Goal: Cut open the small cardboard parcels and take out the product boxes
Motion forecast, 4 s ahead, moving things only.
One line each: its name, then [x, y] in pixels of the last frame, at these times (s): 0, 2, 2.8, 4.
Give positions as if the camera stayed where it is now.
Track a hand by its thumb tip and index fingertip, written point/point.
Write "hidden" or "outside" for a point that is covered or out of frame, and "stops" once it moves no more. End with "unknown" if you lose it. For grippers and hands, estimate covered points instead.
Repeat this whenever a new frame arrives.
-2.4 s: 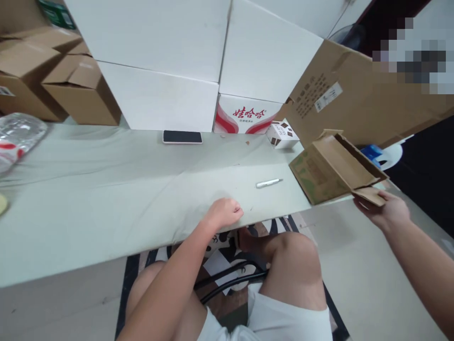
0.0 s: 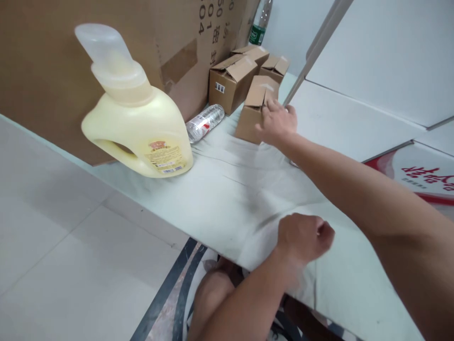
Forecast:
small brown parcel taped near the middle: [257, 109] [416, 291] [426, 299] [375, 273]
left hand: [324, 229]/[316, 241] [382, 285]/[371, 250] [392, 296]/[381, 264] [398, 294]/[356, 245]
right hand: [256, 126]/[258, 111] outside outside outside

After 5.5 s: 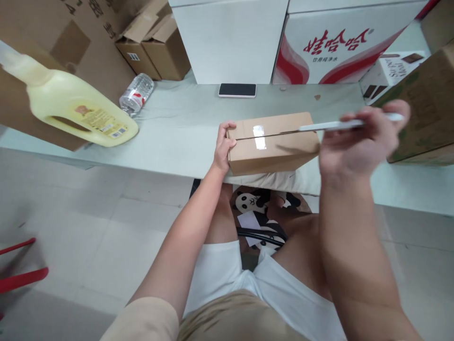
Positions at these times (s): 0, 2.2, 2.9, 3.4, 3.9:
open cardboard box with green print: [424, 109] [438, 39] [415, 27] stops
small brown parcel taped near the middle: [272, 144] [259, 147] [262, 146] [267, 145] [261, 149]
white utility knife: [344, 124] [322, 146] stops
left hand: [235, 143]/[234, 129] [235, 126]/[226, 126] [211, 125]/[241, 140] [222, 141]/[217, 146] [221, 125]/[209, 121]
right hand: [360, 115]/[377, 111] [405, 81]/[417, 83] [299, 148]/[293, 146] [295, 160]/[289, 160] unknown

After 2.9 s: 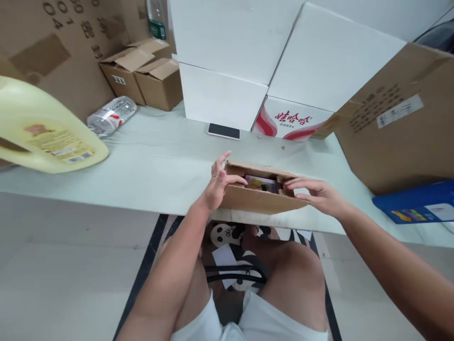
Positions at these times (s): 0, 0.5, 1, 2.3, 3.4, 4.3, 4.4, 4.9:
small brown parcel taped near the middle: [262, 190] [270, 195] [259, 193] [244, 192] [227, 171] [216, 147] stops
pink product box: [261, 184] [261, 184] [261, 184] [245, 181] hidden [273, 180] [272, 181] [264, 187]
left hand: [223, 171]/[242, 183] [240, 189]/[225, 189] [228, 170]/[217, 165] [209, 162]/[195, 178] [177, 154]/[171, 174] [266, 192]/[259, 163] [260, 186]/[264, 169] [255, 184]/[259, 168]
right hand: [291, 194]/[283, 190] [292, 206]/[284, 203] unknown

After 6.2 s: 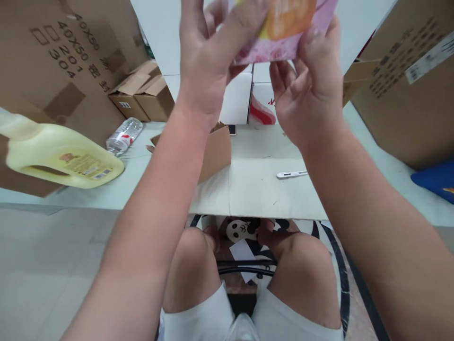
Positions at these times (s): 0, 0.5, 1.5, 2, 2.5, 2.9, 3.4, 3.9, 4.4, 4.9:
small brown parcel taped near the middle: [215, 152] [215, 152] [215, 152] [215, 152] [175, 154] [315, 123] [372, 134] [359, 122] [347, 112] [341, 102]
pink product box: [284, 27] [271, 145] [291, 123] [301, 112] [301, 112] [301, 112] [301, 112] [301, 112] hidden hidden
left hand: [153, 7]/[236, 23] [256, 158]/[250, 141] [262, 175]/[261, 180] [255, 183]/[248, 189] [248, 193]/[244, 201] [252, 196]/[249, 204] [257, 190]/[248, 196] [265, 188]/[256, 192] [265, 189]/[257, 194] [263, 190]/[260, 199]
right hand: [295, 34]/[302, 24] [283, 159]/[281, 149] unknown

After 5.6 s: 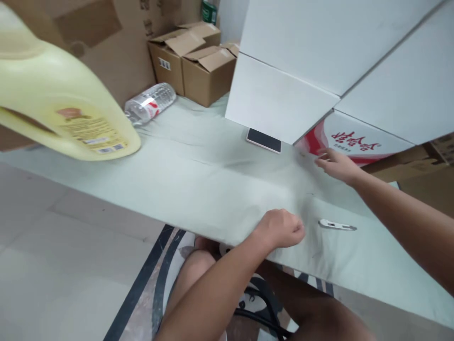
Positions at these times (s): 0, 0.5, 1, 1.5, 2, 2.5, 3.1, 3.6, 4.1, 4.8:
small brown parcel taped near one end: [209, 74] [200, 77] [204, 79] [221, 158] [272, 195] [309, 214] [329, 231] [330, 228] [334, 228] [339, 228]
white utility knife: [337, 225] hidden hidden hidden [331, 217] [334, 216] outside [385, 265] [388, 259] [385, 260]
left hand: [300, 230]/[294, 238] [263, 206]/[250, 205] [259, 201]/[246, 203] [165, 157]/[164, 155] [245, 175]/[233, 153] [295, 208]/[272, 171] [306, 230]/[295, 205] [297, 229]/[295, 208] unknown

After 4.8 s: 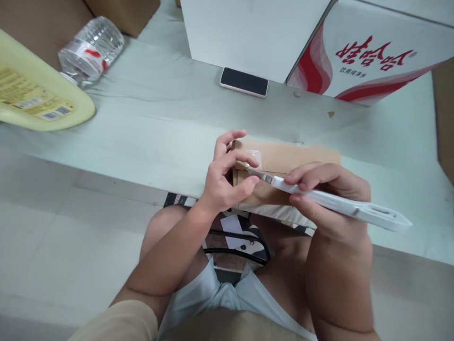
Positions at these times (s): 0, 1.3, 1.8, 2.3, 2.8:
small brown parcel taped near one end: [285, 170] [275, 174] [275, 174] [278, 174] [285, 175]
left hand: [258, 178]/[254, 169] [195, 127]/[200, 130] [167, 116]/[179, 133] [249, 168]/[248, 149] [248, 172]/[253, 154]
right hand: [287, 196]/[296, 196] [284, 196]/[293, 204] [285, 192]/[294, 196] [281, 187]/[287, 191] [278, 179]/[278, 181]

